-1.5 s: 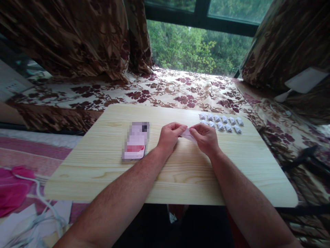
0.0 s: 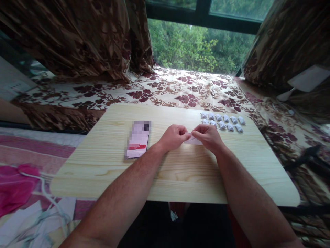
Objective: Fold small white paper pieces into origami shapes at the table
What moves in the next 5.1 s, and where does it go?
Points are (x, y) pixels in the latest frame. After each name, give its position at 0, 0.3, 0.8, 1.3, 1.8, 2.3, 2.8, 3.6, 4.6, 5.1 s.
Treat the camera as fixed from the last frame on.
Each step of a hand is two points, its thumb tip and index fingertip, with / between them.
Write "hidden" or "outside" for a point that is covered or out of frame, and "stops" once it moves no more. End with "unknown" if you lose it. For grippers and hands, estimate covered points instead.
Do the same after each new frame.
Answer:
small white origami paper: (192, 140) (191, 132) (190, 128) (192, 126) (192, 126) (192, 129) (192, 130) (192, 126) stops
left hand: (191, 136)/(187, 139) (190, 130)/(185, 134) (187, 125)/(184, 131) (188, 125)/(186, 128) (186, 124)/(183, 128) (188, 126)/(186, 129) (189, 130)/(187, 129) (189, 127)/(189, 123) (188, 125)/(184, 120) (190, 126)/(187, 128)
right hand: (192, 133)/(193, 136) (193, 127)/(192, 129) (195, 126)/(194, 125) (196, 129)/(195, 123) (195, 130)/(195, 124) (195, 130)/(195, 130) (195, 129)/(195, 128) (199, 124)/(200, 123) (200, 124)/(203, 122) (193, 128)/(196, 125)

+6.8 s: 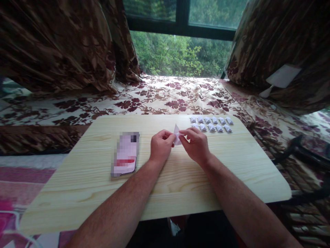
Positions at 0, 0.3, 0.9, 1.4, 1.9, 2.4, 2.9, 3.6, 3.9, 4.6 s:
right hand: (182, 136)/(179, 133) (181, 137)/(179, 138) (177, 140)/(175, 140) (184, 135)/(182, 129) (181, 137)/(178, 136) (181, 137)/(179, 137) (182, 138)/(179, 139) (181, 137)/(179, 139) (181, 135)/(181, 137) (181, 135)/(182, 137)

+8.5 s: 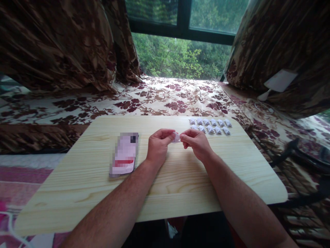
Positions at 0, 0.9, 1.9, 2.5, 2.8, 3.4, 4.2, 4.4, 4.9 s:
left hand: (177, 134)/(174, 131) (180, 137)/(176, 132) (178, 135)/(175, 136) (178, 135)/(175, 137) (178, 136)/(174, 137) (179, 137)/(176, 138) (178, 136)/(176, 137) (180, 139)/(177, 141) (182, 141)/(179, 139)

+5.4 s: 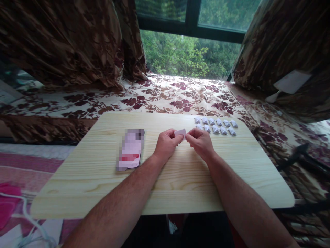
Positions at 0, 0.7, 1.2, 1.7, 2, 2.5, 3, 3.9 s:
small white origami paper: (180, 134) (180, 137) (182, 141) (183, 142) (184, 141) (185, 138) (185, 137) (182, 134)

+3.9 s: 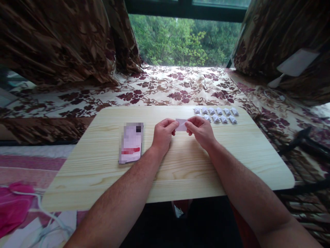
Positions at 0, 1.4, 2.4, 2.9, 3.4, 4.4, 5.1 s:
small white origami paper: (181, 125) (183, 131) (185, 132) (186, 132) (186, 131) (185, 133) (185, 135)
left hand: (179, 123)/(177, 126) (185, 126)/(183, 130) (186, 129)/(183, 130) (188, 129)/(184, 131) (188, 129)/(184, 130) (185, 127)/(183, 129) (184, 126)/(182, 130)

